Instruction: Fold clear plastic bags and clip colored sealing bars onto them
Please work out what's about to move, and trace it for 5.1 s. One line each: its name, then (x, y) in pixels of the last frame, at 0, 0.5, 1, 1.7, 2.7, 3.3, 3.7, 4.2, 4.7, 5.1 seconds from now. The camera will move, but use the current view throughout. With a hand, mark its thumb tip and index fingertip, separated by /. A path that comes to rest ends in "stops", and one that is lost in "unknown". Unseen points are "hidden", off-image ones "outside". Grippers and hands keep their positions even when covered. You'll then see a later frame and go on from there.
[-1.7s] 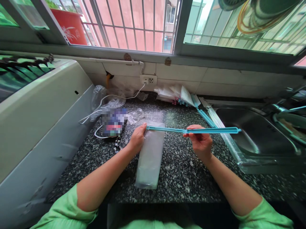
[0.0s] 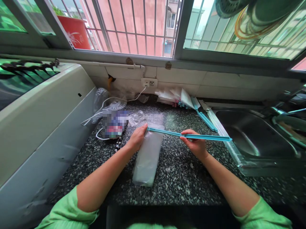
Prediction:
folded frosted plastic bag: (148, 156) (153, 156) (159, 164) (157, 157) (158, 161) (160, 163) (161, 158) (160, 161) (166, 145) (166, 144)
turquoise sealing bar: (185, 135) (194, 129) (185, 137) (180, 136) (164, 134) (159, 136) (162, 134) (164, 137) (172, 128) (172, 127)
left hand: (150, 123)/(151, 131) (157, 136)/(157, 133) (165, 140)/(165, 139) (159, 134)/(159, 138) (162, 137)/(162, 138) (163, 141)/(161, 141) (158, 130)/(153, 139) (160, 133)/(157, 139) (166, 146)/(164, 148) (165, 144)/(165, 145)
right hand: (181, 136)/(181, 135) (188, 129)/(190, 127) (178, 138)/(180, 136) (176, 141)/(180, 135) (177, 140)/(173, 135) (175, 141)/(169, 137) (177, 140)/(171, 136) (173, 142)/(175, 143) (181, 135)/(183, 137) (181, 133)/(182, 135)

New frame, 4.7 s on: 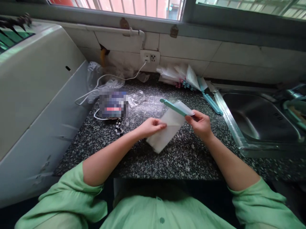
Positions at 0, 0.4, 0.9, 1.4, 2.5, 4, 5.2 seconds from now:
folded frosted plastic bag: (168, 127) (168, 126) (158, 130) (157, 134) (186, 74) (190, 76) (190, 76)
turquoise sealing bar: (175, 109) (176, 107) (158, 110) (162, 113) (201, 78) (201, 84) (201, 84)
clear crinkled plastic bag: hidden hidden hidden hidden (127, 62) (122, 74) (167, 113)
left hand: (168, 127)/(166, 129) (167, 126)/(166, 127) (163, 116)/(160, 116) (166, 120)/(165, 118) (178, 87)/(176, 75) (119, 76)/(122, 75) (164, 128)/(168, 128)
right hand: (185, 116)/(187, 119) (185, 114)/(185, 116) (166, 130)/(167, 131) (176, 119)/(174, 115) (199, 82)/(200, 84) (127, 73)/(127, 76) (179, 134)/(177, 130)

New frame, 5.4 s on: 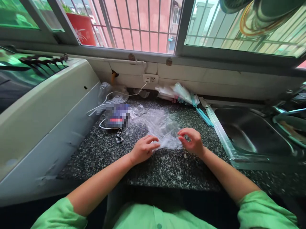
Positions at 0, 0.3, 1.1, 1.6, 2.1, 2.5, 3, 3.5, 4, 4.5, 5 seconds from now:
clear crinkled plastic bag: (163, 130) (165, 134) (167, 135) (167, 134) (165, 152) (163, 141) (161, 144) (169, 155) (180, 151) (179, 138) (172, 147)
left hand: (154, 146)/(160, 146) (160, 152)/(165, 153) (158, 118)/(158, 120) (137, 139)/(136, 142) (136, 125)/(132, 127) (143, 132)/(142, 126) (146, 157)/(148, 149) (173, 127)/(175, 120) (170, 172)/(174, 160) (175, 155)/(177, 141) (148, 130)/(149, 128)
right hand: (178, 136)/(178, 135) (176, 124)/(177, 129) (181, 140)/(183, 143) (195, 140)/(193, 141) (189, 125)/(191, 126) (192, 130)/(190, 126) (190, 148)/(192, 151) (199, 136)/(199, 138) (189, 127)/(189, 126) (184, 117)/(183, 118) (178, 152)/(182, 156)

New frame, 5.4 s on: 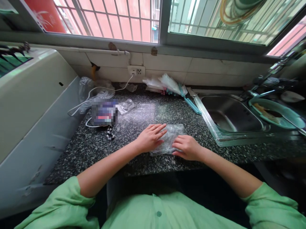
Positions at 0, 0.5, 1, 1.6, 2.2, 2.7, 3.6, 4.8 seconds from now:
clear crinkled plastic bag: (167, 139) (168, 139) (168, 140) (171, 135) (167, 131) (167, 145) (165, 140) (165, 143)
left hand: (163, 140)/(166, 132) (164, 147)/(164, 132) (156, 129)/(159, 123) (160, 136)/(160, 129) (152, 125)/(153, 122) (155, 141)/(154, 130) (151, 135)/(152, 137) (148, 148)/(157, 144)
right hand: (173, 152)/(175, 149) (174, 134)/(173, 129) (175, 126)/(175, 126) (178, 119)/(179, 121) (179, 120)/(180, 122) (180, 135)/(179, 138) (179, 129)/(177, 131) (169, 155)/(168, 151)

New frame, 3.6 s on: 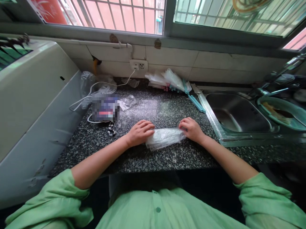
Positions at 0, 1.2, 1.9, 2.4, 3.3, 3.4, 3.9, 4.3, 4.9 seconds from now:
clear crinkled plastic bag: (166, 138) (166, 141) (159, 115) (161, 116) (153, 143) (152, 141) (153, 136) (154, 127) (154, 133)
left hand: (152, 132)/(153, 134) (149, 146)/(158, 141) (146, 113)/(143, 106) (152, 109)/(152, 107) (156, 122)/(159, 114) (155, 117)/(156, 110) (155, 113)/(156, 114) (153, 112)/(152, 114) (156, 115)/(155, 117)
right hand: (181, 127)/(179, 129) (169, 153)/(169, 149) (160, 119)/(162, 122) (158, 122)/(160, 123) (156, 121)/(161, 124) (158, 120)/(162, 122) (160, 121)/(163, 123) (158, 129)/(161, 130) (160, 124)/(162, 124)

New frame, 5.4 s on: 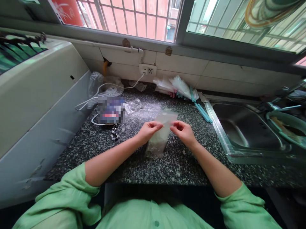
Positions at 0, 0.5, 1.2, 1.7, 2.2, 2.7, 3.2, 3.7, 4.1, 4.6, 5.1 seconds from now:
clear crinkled plastic bag: (161, 134) (160, 140) (161, 136) (160, 134) (153, 139) (152, 141) (152, 141) (151, 137) (150, 138) (150, 142) (149, 143)
turquoise sealing bar: (204, 113) (204, 113) (204, 113) (204, 113) (204, 113) (202, 111) (204, 112) (191, 102) (164, 118) (154, 126) (156, 124)
left hand: (165, 126)/(162, 129) (164, 125)/(164, 127) (163, 124)/(163, 124) (162, 124)/(162, 124) (157, 127)/(157, 125) (157, 128)/(156, 129) (157, 128)/(157, 129) (155, 126)/(157, 125) (154, 123)/(154, 126) (157, 127)/(155, 129) (157, 130)/(157, 129)
right hand: (169, 127)/(170, 127) (169, 129)/(171, 130) (167, 132)/(169, 134) (186, 117)/(186, 118) (210, 119)/(210, 118) (208, 117)/(210, 119) (208, 120)/(210, 120) (199, 114)/(200, 115) (178, 128)/(178, 128) (171, 133)/(170, 131) (170, 131)/(167, 129)

